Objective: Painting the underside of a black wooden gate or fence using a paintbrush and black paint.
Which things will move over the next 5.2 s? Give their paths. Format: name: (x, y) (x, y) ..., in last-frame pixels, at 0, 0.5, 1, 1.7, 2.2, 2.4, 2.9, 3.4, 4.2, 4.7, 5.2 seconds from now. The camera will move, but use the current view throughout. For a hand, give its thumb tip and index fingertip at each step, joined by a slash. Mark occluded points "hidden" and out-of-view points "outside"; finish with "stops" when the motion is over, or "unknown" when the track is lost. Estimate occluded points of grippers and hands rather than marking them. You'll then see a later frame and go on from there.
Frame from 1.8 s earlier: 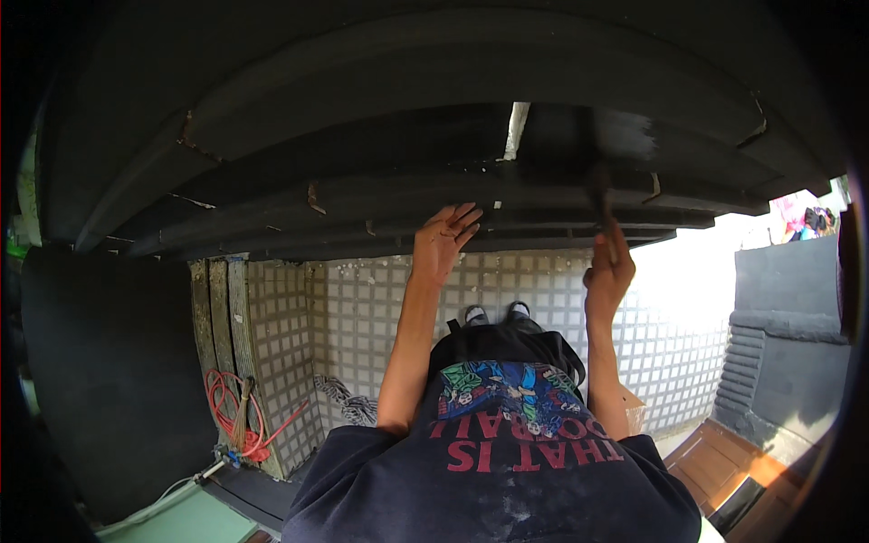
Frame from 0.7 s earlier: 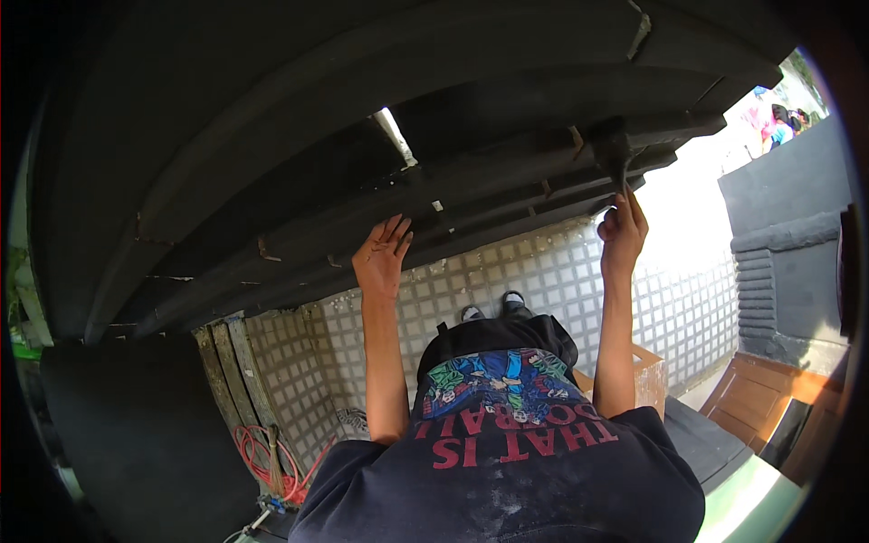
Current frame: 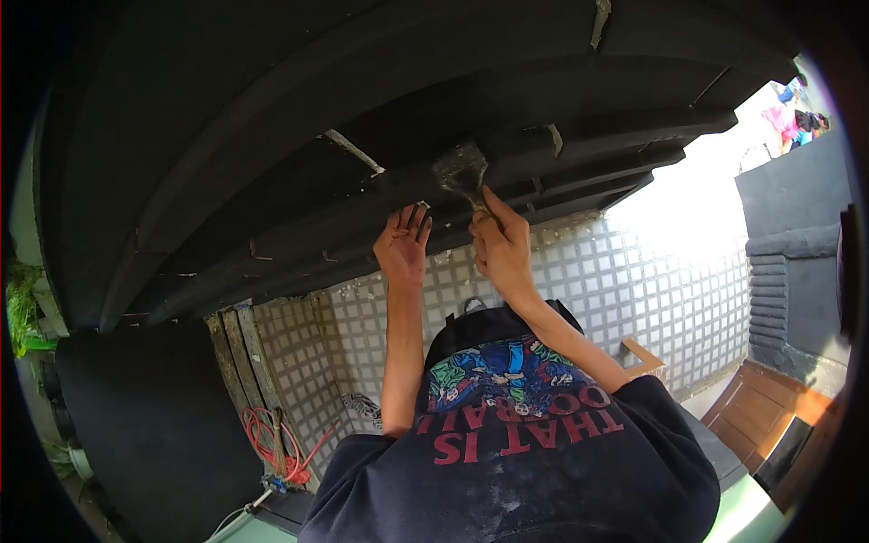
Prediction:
paintbrush: (466, 181) (559, 151) (447, 199) (643, 153) (446, 194) (507, 146) (653, 133) (504, 130) (587, 125) (567, 129) (466, 173)
right hand: (488, 220)/(484, 190) (589, 183)/(584, 158) (476, 232)/(463, 204) (623, 183)/(637, 162) (480, 225)/(473, 192) (527, 179)/(531, 157) (639, 174)/(651, 153) (500, 181)/(517, 146) (598, 150)/(602, 149) (575, 177)/(582, 157) (494, 201)/(493, 186)

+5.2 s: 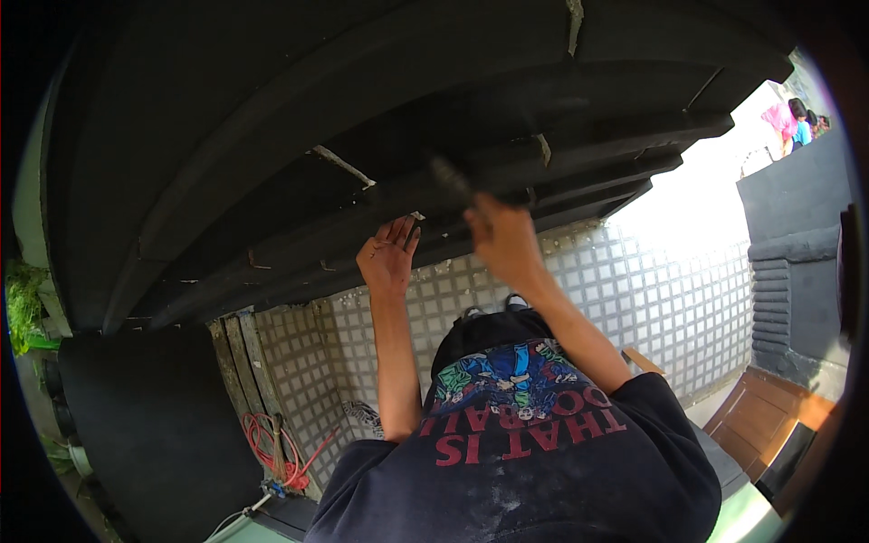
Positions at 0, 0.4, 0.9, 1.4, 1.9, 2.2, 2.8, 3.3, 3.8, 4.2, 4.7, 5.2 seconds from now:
paintbrush: (455, 183) (652, 139) (440, 188) (635, 131) (420, 161) (527, 114) (551, 102) (517, 115) (519, 130) (405, 190) (545, 149) (374, 219)
right hand: (482, 211)/(482, 196) (648, 168)/(652, 158) (463, 218)/(465, 204) (625, 172)/(633, 155) (451, 195)/(450, 173) (548, 143)/(547, 118) (559, 153)/(565, 123) (534, 155)/(535, 130) (524, 186)/(529, 152) (441, 221)/(436, 192) (543, 199)/(553, 172) (404, 245)/(397, 220)

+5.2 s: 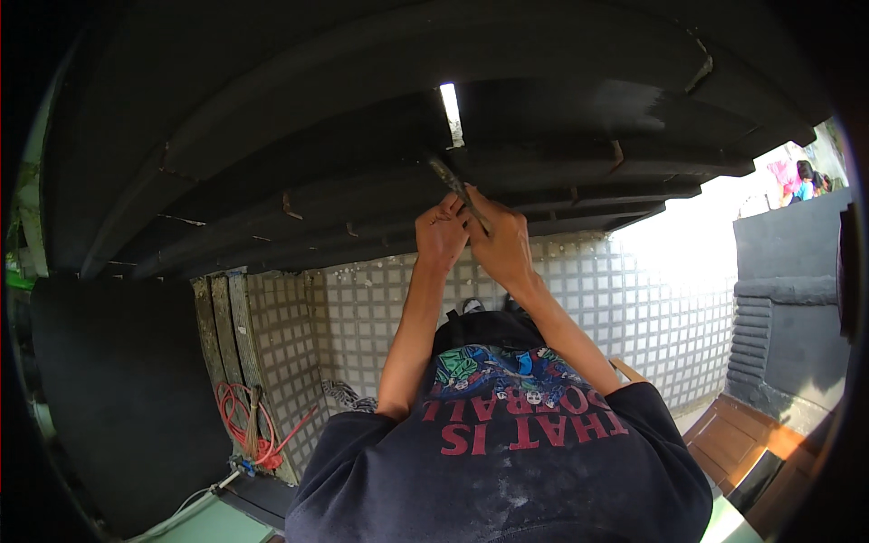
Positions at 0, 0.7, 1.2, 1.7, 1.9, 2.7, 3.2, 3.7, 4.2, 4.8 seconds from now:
paintbrush: (452, 182) (590, 160) (468, 177) (480, 161) (636, 145) (624, 161) (581, 171) (474, 174) (659, 205) (683, 180)
left hand: (446, 215)/(461, 194) (452, 212)/(468, 192) (448, 210)/(460, 199) (452, 208)/(464, 198) (449, 209)/(459, 201) (444, 206)/(456, 204) (442, 208)/(461, 198) (440, 210)/(453, 202) (479, 207)/(490, 186) (561, 203)/(567, 191)
right hand: (480, 214)/(477, 188) (584, 201)/(595, 179) (486, 218)/(489, 184) (500, 217)/(513, 180) (599, 189)/(617, 164) (605, 192)/(620, 171) (576, 213)/(583, 187) (479, 215)/(473, 192) (654, 238)/(657, 213) (679, 213)/(682, 191)

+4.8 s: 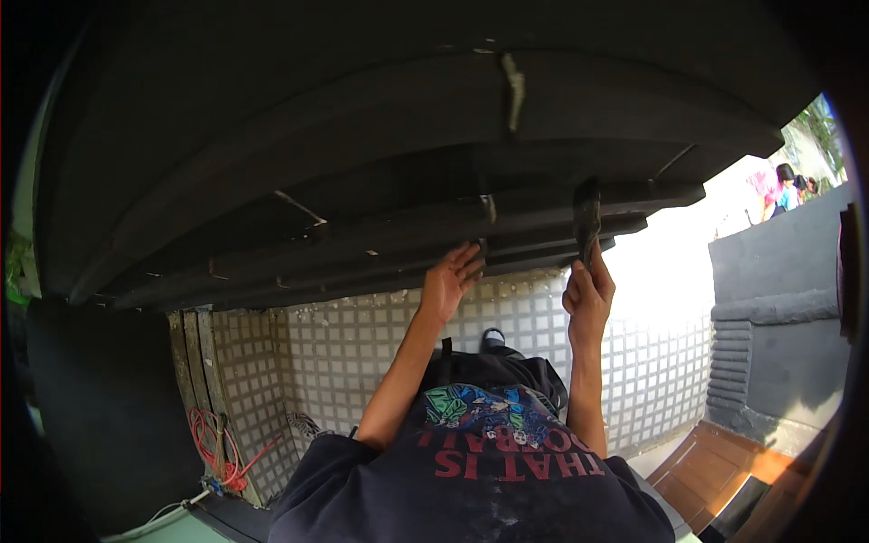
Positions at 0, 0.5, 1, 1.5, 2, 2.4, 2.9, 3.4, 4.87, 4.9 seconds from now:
paintbrush: (587, 224) (558, 204) (495, 221) (588, 205) (602, 214) (488, 237) (649, 215) (470, 233) (512, 226) (529, 222)
left hand: (454, 258)/(467, 243) (462, 242)/(476, 230) (464, 252)/(471, 231) (456, 241)/(475, 230) (455, 242)/(476, 225) (454, 249)/(466, 236) (457, 246)/(471, 236) stops
right hand: (576, 265)/(588, 236) (547, 242)/(557, 212) (507, 259)/(506, 223) (593, 234)/(598, 206) (598, 231)/(595, 227) (511, 254)/(508, 255) (645, 235)/(648, 234) (486, 269)/(476, 256) (534, 248)/(536, 222) (549, 242)/(553, 217)

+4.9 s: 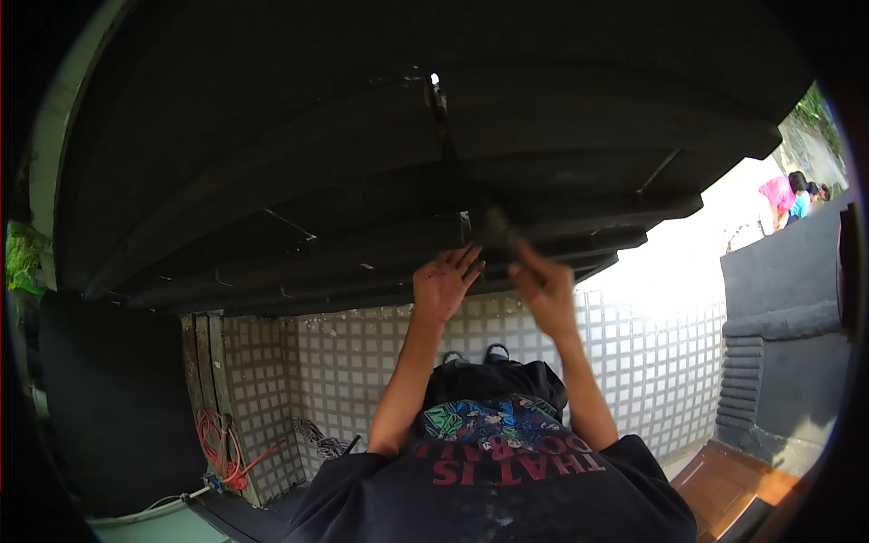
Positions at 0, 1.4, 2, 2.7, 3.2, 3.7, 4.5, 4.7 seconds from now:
paintbrush: (505, 239) (522, 230) (645, 207) (538, 219) (657, 209) (606, 201) (566, 236) (650, 227)
right hand: (525, 259)/(531, 233) (536, 260)/(541, 231) (642, 235)/(648, 215) (554, 253)/(558, 231) (643, 242)/(655, 225) (604, 237)/(610, 214) (571, 264)/(568, 244) (639, 246)/(639, 230)

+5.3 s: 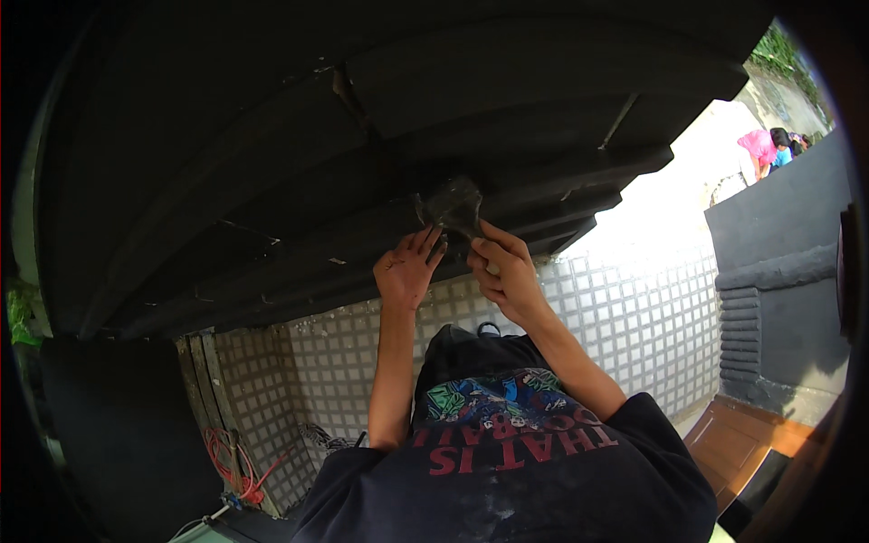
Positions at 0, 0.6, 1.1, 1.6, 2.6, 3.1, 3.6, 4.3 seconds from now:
paintbrush: (460, 214) (470, 209) (536, 192) (557, 204) (472, 444) (486, 445) (498, 415) (520, 428)
left hand: (400, 255)/(420, 230) (403, 257)/(420, 231) (409, 258)/(422, 231) (408, 259)/(426, 229) (445, 301)/(445, 299) (597, 371)/(596, 370) (588, 403)/(587, 403) (544, 428)/(543, 425)
right hand: (484, 243)/(472, 227) (483, 231)/(483, 210) (532, 212)/(526, 209) (552, 228)/(558, 210) (461, 453)/(454, 451) (479, 439)/(473, 434) (498, 409)/(494, 406) (526, 418)/(517, 423)

